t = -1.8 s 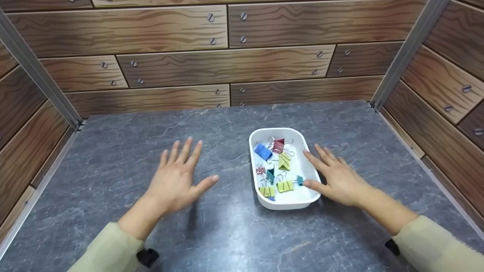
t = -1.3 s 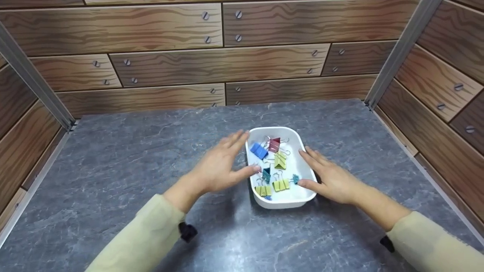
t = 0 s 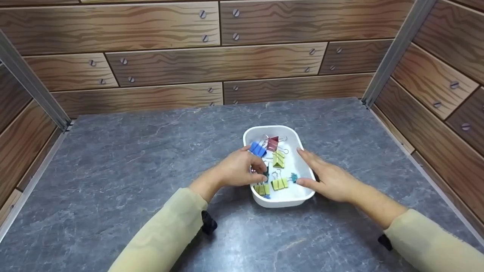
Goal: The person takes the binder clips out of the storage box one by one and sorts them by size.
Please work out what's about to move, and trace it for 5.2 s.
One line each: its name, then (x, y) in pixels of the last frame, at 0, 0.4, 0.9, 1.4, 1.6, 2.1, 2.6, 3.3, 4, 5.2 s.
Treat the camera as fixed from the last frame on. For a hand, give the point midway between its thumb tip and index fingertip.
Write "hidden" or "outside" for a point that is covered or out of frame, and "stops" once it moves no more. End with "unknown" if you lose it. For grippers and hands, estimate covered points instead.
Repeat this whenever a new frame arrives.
medium yellow binder clip: (262, 189) (262, 189) (262, 190) (267, 181) (264, 174) (224, 155) (194, 156) (169, 164) stops
left hand: (271, 180) (271, 180) (271, 179) (274, 171) (271, 163) (232, 145) (202, 146) (178, 155) (175, 153) (255, 141)

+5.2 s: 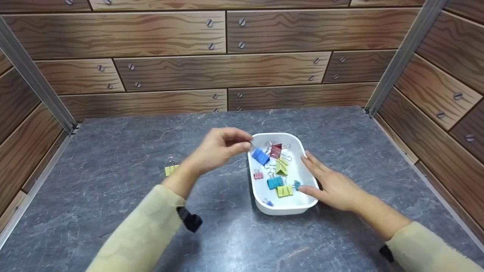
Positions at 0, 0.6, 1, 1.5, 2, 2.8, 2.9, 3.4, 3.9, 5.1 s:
medium yellow binder clip: (285, 191) (285, 191) (285, 191) (285, 191) (285, 191) (284, 192) (285, 193) (284, 193) (285, 179) (197, 161)
left hand: (259, 148) (294, 169) (295, 170) (293, 172) (293, 177) (292, 181) (291, 181) (291, 182) (292, 169) (206, 152)

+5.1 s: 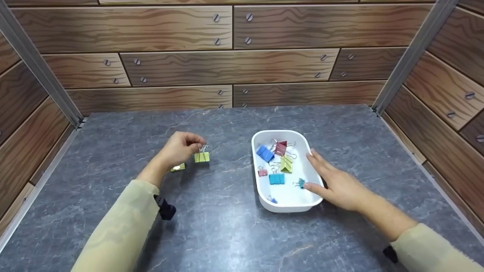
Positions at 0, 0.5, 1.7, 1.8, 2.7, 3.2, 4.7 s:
left hand: (211, 148) (209, 152) (210, 153) (211, 152) (253, 142) (289, 156) (286, 170)

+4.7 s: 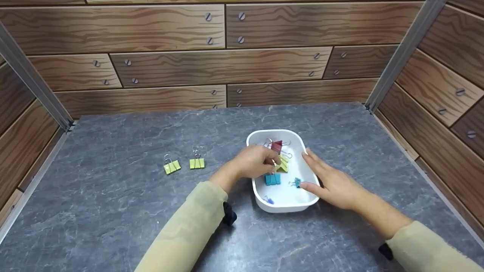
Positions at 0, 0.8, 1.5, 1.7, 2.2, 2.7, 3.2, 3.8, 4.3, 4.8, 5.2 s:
medium teal binder clip: (272, 179) (274, 166) (224, 150) (222, 156) (224, 159) stops
left hand: (282, 170) (280, 156) (233, 140) (231, 146) (233, 150) (232, 151) (231, 151) (238, 143) (266, 142) (279, 143) (278, 146)

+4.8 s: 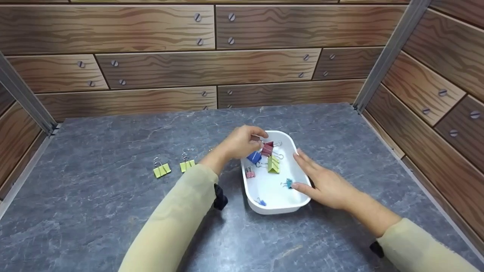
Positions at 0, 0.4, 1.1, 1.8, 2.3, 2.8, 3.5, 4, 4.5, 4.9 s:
large blue binder clip: (254, 157) (254, 158) (256, 164) (260, 163) (234, 154) (187, 171) (157, 190) (154, 194) stops
left hand: (271, 144) (269, 147) (271, 154) (273, 150) (246, 140) (200, 156) (169, 175) (165, 181) stops

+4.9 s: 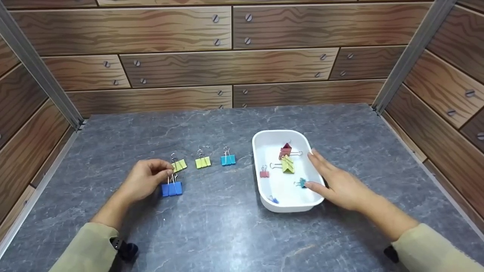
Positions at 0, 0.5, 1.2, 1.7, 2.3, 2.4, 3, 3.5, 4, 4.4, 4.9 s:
large red binder clip: (285, 150) (285, 150) (285, 150) (285, 150) (285, 150) (285, 150) (286, 148) (287, 149) (286, 146) (278, 135) (248, 133)
left hand: (182, 174) (182, 173) (190, 151) (259, 131) (298, 140) (299, 142) (301, 150) (299, 153) (297, 154) (295, 140) (263, 137)

